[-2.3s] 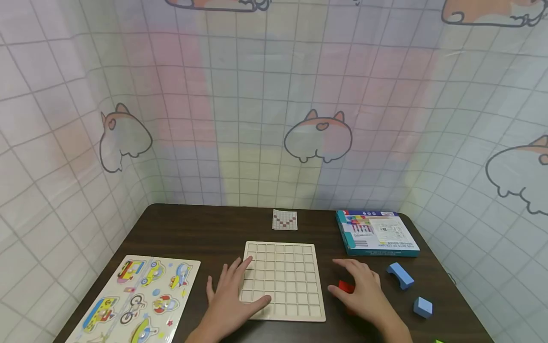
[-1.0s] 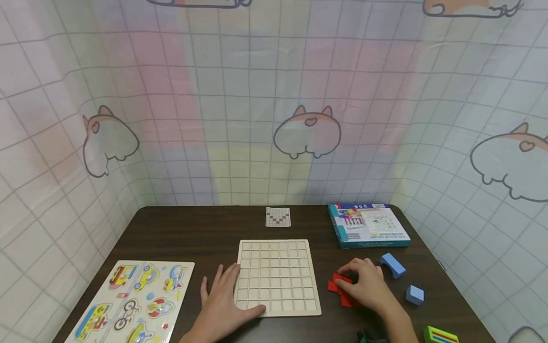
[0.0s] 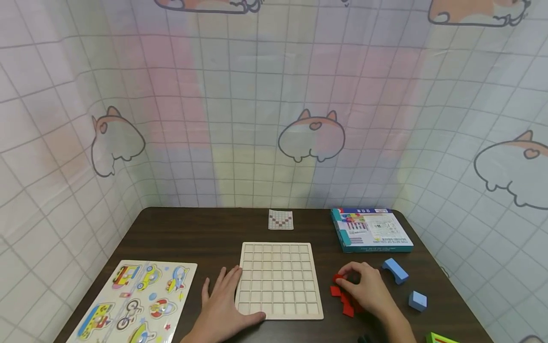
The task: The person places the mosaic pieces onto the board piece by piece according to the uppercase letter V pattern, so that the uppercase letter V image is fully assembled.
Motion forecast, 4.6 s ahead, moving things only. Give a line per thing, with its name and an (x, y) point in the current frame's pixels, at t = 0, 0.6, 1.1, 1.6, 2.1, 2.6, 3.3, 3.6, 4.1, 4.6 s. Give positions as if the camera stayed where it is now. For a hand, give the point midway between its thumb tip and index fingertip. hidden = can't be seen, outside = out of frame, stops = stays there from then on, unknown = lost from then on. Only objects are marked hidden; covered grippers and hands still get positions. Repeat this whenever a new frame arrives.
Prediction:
red square mosaic tile: (339, 277) (328, 276) (308, 278) (291, 284) (278, 293) stops
right hand: (334, 274) (324, 272) (306, 274) (290, 281) (277, 288) (276, 290) (276, 289) (275, 290) (278, 288) (289, 282)

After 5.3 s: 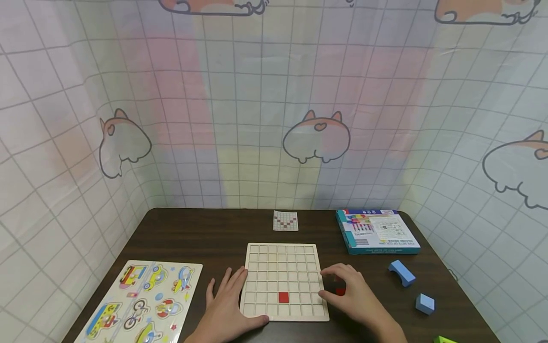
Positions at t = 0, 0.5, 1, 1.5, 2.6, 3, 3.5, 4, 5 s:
red square mosaic tile: (340, 292) (340, 292) (340, 292) (341, 292) (324, 283) (314, 283) (305, 283) (294, 282) (273, 285)
right hand: (316, 278) (331, 280) (334, 285) (333, 288) (317, 279) (308, 279) (300, 279) (290, 280) (270, 283)

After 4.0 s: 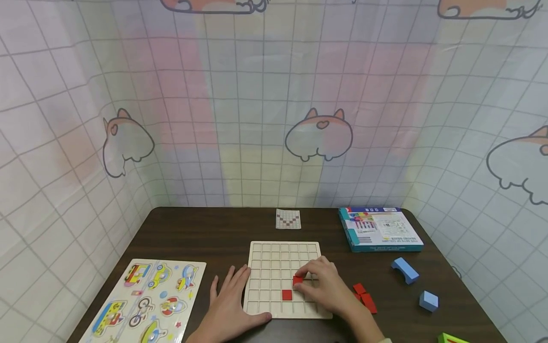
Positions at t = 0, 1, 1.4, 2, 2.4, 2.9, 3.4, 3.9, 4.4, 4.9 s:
red square mosaic tile: (297, 280) (276, 283) stops
right hand: (293, 278) (274, 280) (271, 279) (273, 279) (277, 277) (287, 280) (301, 283) (317, 285) (334, 286) (342, 291)

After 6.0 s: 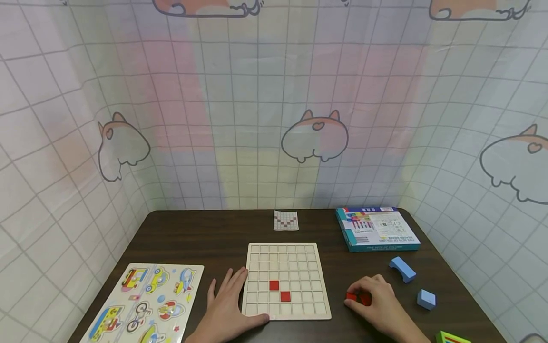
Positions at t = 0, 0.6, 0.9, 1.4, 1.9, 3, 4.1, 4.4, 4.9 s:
red square mosaic tile: (351, 296) (344, 291) (334, 289) (321, 287) (309, 283) (286, 278) (265, 273) stops
right hand: (342, 292) (334, 288) (325, 285) (312, 282) (301, 281) (280, 276) (260, 270) stops

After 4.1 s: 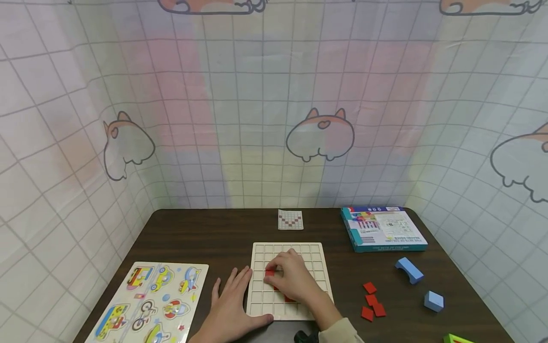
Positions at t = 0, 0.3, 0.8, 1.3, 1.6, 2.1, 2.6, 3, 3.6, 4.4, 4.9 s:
right hand: (265, 270) (263, 270) (264, 270) (269, 270) (281, 274) (302, 280) (314, 282) (325, 287) (339, 298) (356, 311) (355, 309)

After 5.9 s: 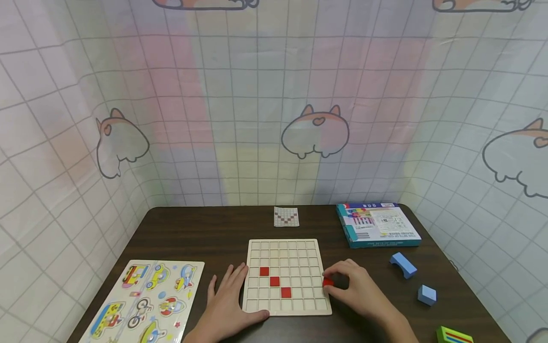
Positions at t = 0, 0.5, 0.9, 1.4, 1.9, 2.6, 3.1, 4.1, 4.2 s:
red square mosaic tile: (328, 282) (308, 274) (293, 271) (276, 267) (264, 263) (253, 259) stops
right hand: (320, 276) (302, 270) (288, 267) (272, 263) (260, 259) (249, 257) (250, 260) (257, 261) (260, 262)

